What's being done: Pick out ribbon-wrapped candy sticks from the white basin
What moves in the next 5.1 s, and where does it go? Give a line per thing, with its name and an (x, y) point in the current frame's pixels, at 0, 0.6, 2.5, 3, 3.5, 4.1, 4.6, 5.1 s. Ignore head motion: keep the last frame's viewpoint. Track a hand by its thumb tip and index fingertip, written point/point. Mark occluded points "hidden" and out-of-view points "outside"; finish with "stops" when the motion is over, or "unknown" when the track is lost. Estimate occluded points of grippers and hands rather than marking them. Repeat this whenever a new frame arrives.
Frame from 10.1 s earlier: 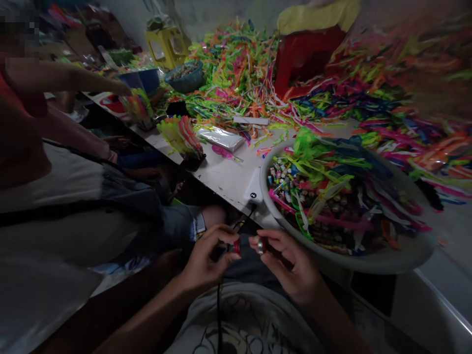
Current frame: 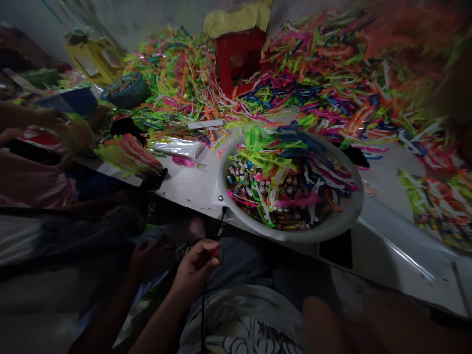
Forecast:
small red cylindrical piece: (217, 253) (215, 251) (217, 245) (216, 244) (218, 245) (217, 254) (184, 269) hidden
left hand: (218, 257)/(217, 248) (213, 254)/(216, 241) (218, 249)/(218, 241) (217, 248)/(218, 238) (213, 252)/(219, 240) (214, 255)/(223, 249) (190, 269)/(190, 264) (153, 242)/(166, 239)

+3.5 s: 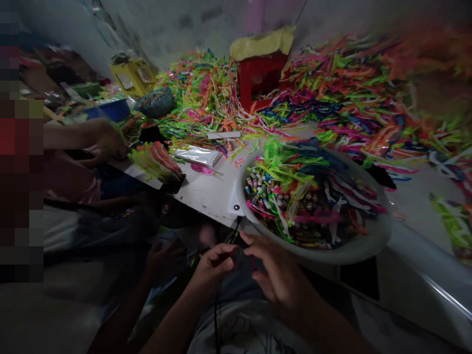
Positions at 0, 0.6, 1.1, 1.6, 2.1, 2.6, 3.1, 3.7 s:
small red cylindrical piece: (236, 256) (234, 264) (196, 276) hidden hidden hidden hidden hidden
left hand: (232, 261)/(235, 250) (231, 265)/(238, 261) (202, 277)/(202, 272) (167, 244)/(179, 244) (160, 241)/(179, 241) stops
right hand: (253, 270)/(243, 253) (236, 274)/(227, 255) (228, 278)/(222, 252) (259, 264)/(255, 258) (258, 263)/(255, 260) (255, 263)/(254, 261) (259, 260)/(257, 258) (264, 259)/(261, 258)

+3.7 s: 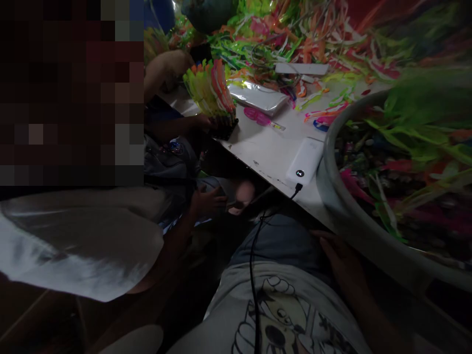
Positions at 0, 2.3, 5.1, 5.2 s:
right hand: (321, 239)/(313, 235) (376, 276)/(331, 230) unknown

